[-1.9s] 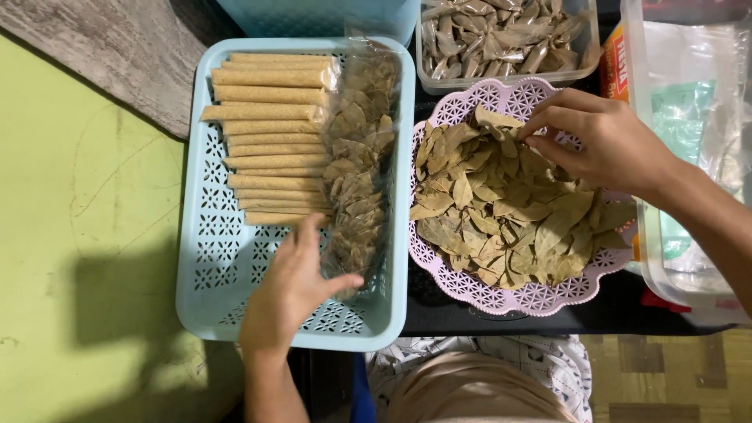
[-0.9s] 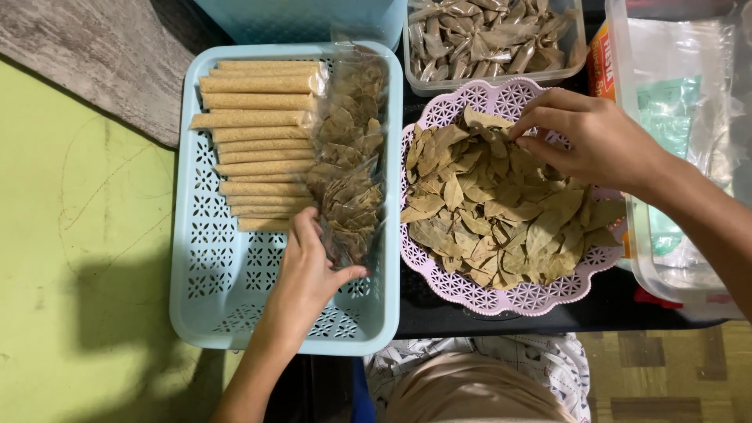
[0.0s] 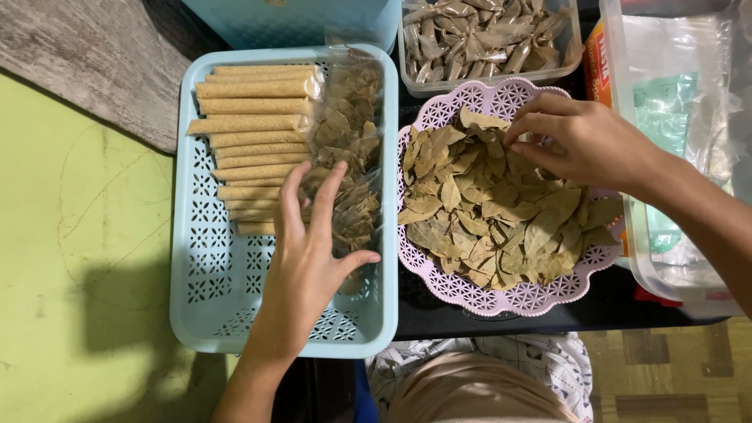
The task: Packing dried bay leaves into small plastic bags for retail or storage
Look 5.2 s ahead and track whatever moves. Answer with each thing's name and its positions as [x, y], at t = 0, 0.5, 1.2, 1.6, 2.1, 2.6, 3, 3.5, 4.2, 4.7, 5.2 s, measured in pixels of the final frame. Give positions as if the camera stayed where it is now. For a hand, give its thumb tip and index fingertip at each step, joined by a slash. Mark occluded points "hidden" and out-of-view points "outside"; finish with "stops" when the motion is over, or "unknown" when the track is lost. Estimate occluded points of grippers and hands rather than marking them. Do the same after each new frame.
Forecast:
small clear plastic bag: hidden hidden hidden hidden [509, 149] [508, 179] [515, 191] [508, 210] [479, 202] [471, 192] [482, 192]
left hand: [378, 254]/[342, 166] [469, 199]/[463, 145] [468, 200]/[474, 154] [483, 201]/[490, 167] [470, 178]/[515, 177] [495, 227]/[517, 196] [493, 237]/[508, 199] [499, 227]/[500, 221] [477, 206]/[479, 185] [472, 198]/[468, 178] [481, 211]/[480, 178]
right hand: [519, 151]/[512, 139] [531, 153]/[522, 153] [634, 78]/[637, 39] [629, 58]/[652, 53] [507, 165]/[560, 181] [533, 154]/[497, 121] [524, 168]/[529, 154] [521, 156]/[508, 147] [510, 205]/[507, 184] [490, 242]/[475, 229] [512, 172]/[508, 161]

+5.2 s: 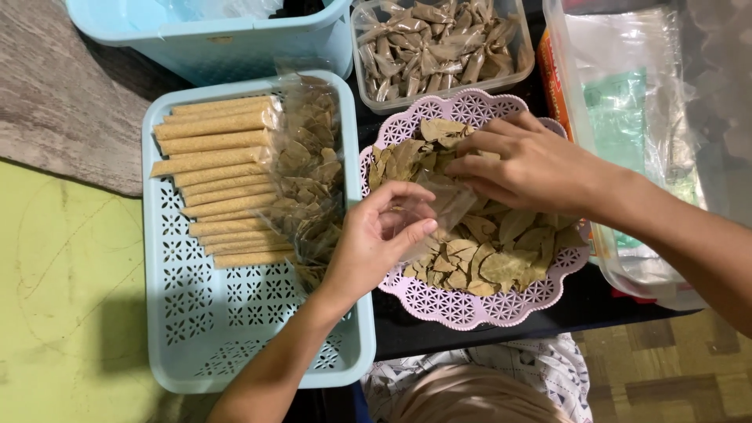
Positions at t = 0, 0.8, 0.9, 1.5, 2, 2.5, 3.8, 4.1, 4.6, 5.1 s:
small clear plastic bag: [435, 211] [440, 217] [442, 217] [444, 224] [433, 225] [427, 224] [432, 223] [435, 223] [432, 221] [445, 188]
small olive dried bay leaf: hidden [479, 173] [482, 155] [499, 120] [460, 178] [446, 190] [431, 227] [432, 226] [430, 226] [443, 199]
left hand: [436, 230]/[432, 198] [439, 238]/[436, 203] [439, 235]/[435, 203] [438, 237]/[435, 205] [432, 225]/[431, 209] [418, 208]/[433, 191] [430, 224]/[438, 210] [420, 211]/[435, 202] [437, 223]/[435, 188] [434, 233]/[432, 205]
right hand: [469, 185]/[464, 174] [480, 180]/[466, 164] [485, 168]/[467, 153] [500, 138]/[491, 112] [479, 169]/[455, 168] [469, 174]/[459, 161] [463, 192]/[460, 183] [463, 193]/[454, 187] [468, 197]/[453, 189] [486, 157]/[479, 150]

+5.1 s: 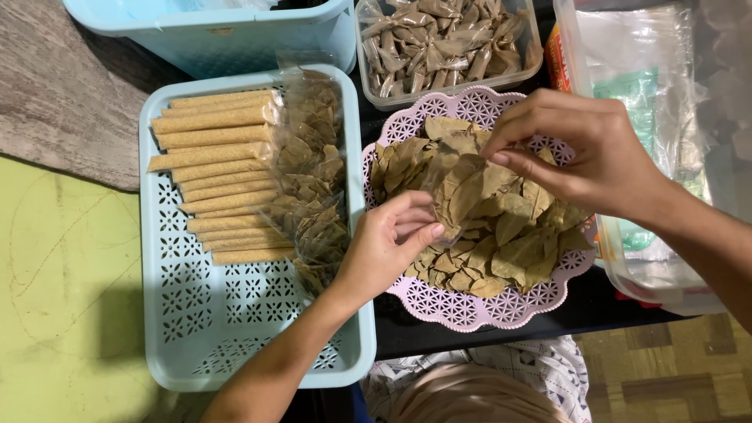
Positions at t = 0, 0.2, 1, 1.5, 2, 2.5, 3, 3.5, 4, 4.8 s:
small clear plastic bag: [452, 188] [457, 183] [459, 204] [436, 203] [416, 185] [431, 188] [433, 192] [434, 194] [445, 200] [449, 216]
small olive dried bay leaf: [450, 200] [452, 196] [450, 210] [428, 199] [407, 184] [420, 191] [423, 195] [427, 195] [435, 204] [439, 217]
broad yellowish dried bay leaf: hidden hidden hidden hidden hidden [477, 153] [482, 163] [477, 158] [468, 170] [469, 163]
left hand: [439, 234]/[437, 205] [441, 236]/[439, 205] [449, 233]/[443, 193] [429, 217]/[427, 201] [412, 203]/[405, 184] [421, 215]/[418, 193] [425, 217]/[422, 197] [428, 216]/[425, 196] [432, 223]/[431, 209] [434, 226]/[433, 198]
right hand: [496, 157]/[489, 151] [505, 144]/[497, 143] [496, 196]/[476, 209] [469, 202]/[453, 186] [467, 190]/[465, 186] [500, 147]/[483, 129] [497, 151]/[479, 123] [499, 144]/[481, 134] [486, 159]/[473, 148] [497, 166]/[469, 123]

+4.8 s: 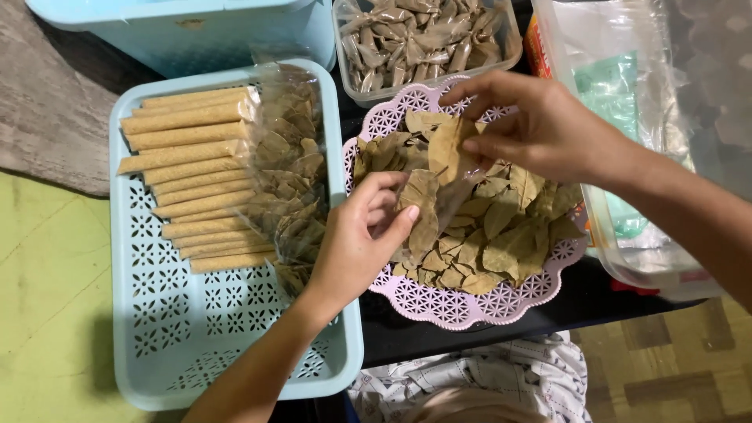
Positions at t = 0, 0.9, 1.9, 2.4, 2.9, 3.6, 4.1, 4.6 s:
small clear plastic bag: [431, 204] [410, 204] [428, 217] [429, 209] [434, 211] [434, 208] [432, 215] [424, 218]
broad yellowish dried bay leaf: [449, 148] [442, 145] [445, 151] [464, 124] [474, 122] [471, 133] [433, 187] [419, 204]
left hand: [415, 215]/[413, 187] [396, 209]/[403, 180] [406, 224]/[408, 227] [407, 219]/[412, 204] [414, 223]/[414, 202] [418, 226]/[417, 203] [417, 221]/[421, 203] [414, 217]/[423, 193]
right hand: [477, 149]/[446, 106] [486, 148]/[465, 139] [481, 151]/[477, 152] [496, 131]/[499, 120] [495, 123]/[533, 78] [504, 118]/[521, 99] [465, 176]/[471, 168] [457, 207]/[440, 192]

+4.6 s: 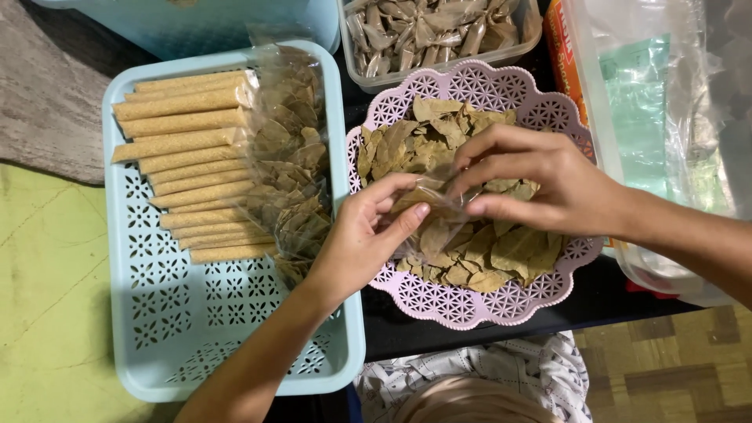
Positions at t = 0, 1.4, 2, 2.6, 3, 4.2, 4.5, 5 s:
small clear plastic bag: [434, 219] [431, 202] [438, 199] [442, 202] [442, 208] [402, 177] stops
broad yellowish dried bay leaf: [428, 203] [423, 205] [427, 206] [429, 205] [432, 208] [399, 176] stops
long brownish dried bay leaf: hidden [478, 153] [500, 123] [459, 167] [448, 192] hidden hidden hidden
left hand: [422, 217]/[433, 191] [411, 207]/[422, 184] [418, 213]/[424, 189] [425, 220]/[428, 190] [426, 222]/[429, 193] [387, 188]/[385, 157] stops
right hand: [470, 209]/[451, 191] [497, 152]/[486, 139] [547, 99]/[538, 89] [495, 150]/[469, 134] [474, 174]/[467, 165] [471, 228]/[467, 197] [450, 275]/[417, 251] [458, 202]/[429, 186]

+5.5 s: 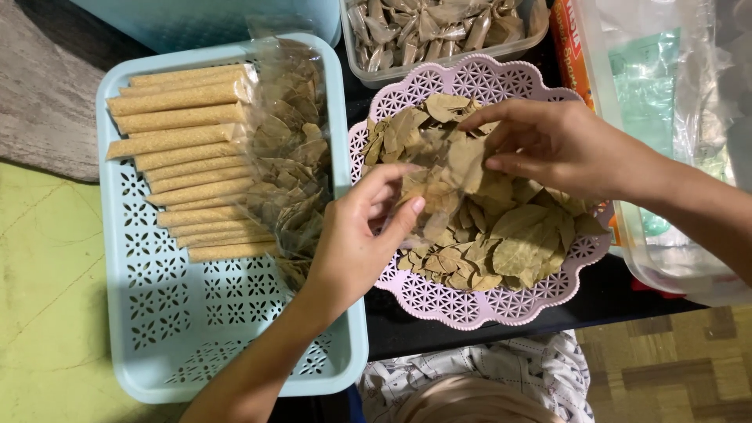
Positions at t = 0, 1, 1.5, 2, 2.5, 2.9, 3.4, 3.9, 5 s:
small clear plastic bag: [435, 188] [450, 194] [452, 199] [454, 201] [452, 210] [445, 207] [447, 209] [452, 198] [455, 177]
broad yellowish dried bay leaf: [429, 190] [439, 202] [442, 206] [443, 206] hidden hidden hidden hidden hidden
dull green dried bay leaf: [469, 162] [493, 146] [485, 159] [471, 183] [458, 198] hidden hidden hidden hidden
left hand: [417, 207]/[420, 180] [430, 219]/[435, 184] [432, 221]/[437, 188] [434, 222]/[435, 187] [436, 221]/[443, 194] [433, 216]/[441, 195] [437, 217]/[438, 187] [436, 221]/[441, 197] [421, 207]/[429, 198]
right hand: [498, 170]/[463, 128] [520, 137]/[506, 102] [517, 137]/[504, 128] [494, 170]/[466, 144] [473, 183]/[469, 163] [498, 184]/[458, 147] [476, 219]/[446, 151] [485, 187]/[471, 109] [521, 130]/[496, 90]

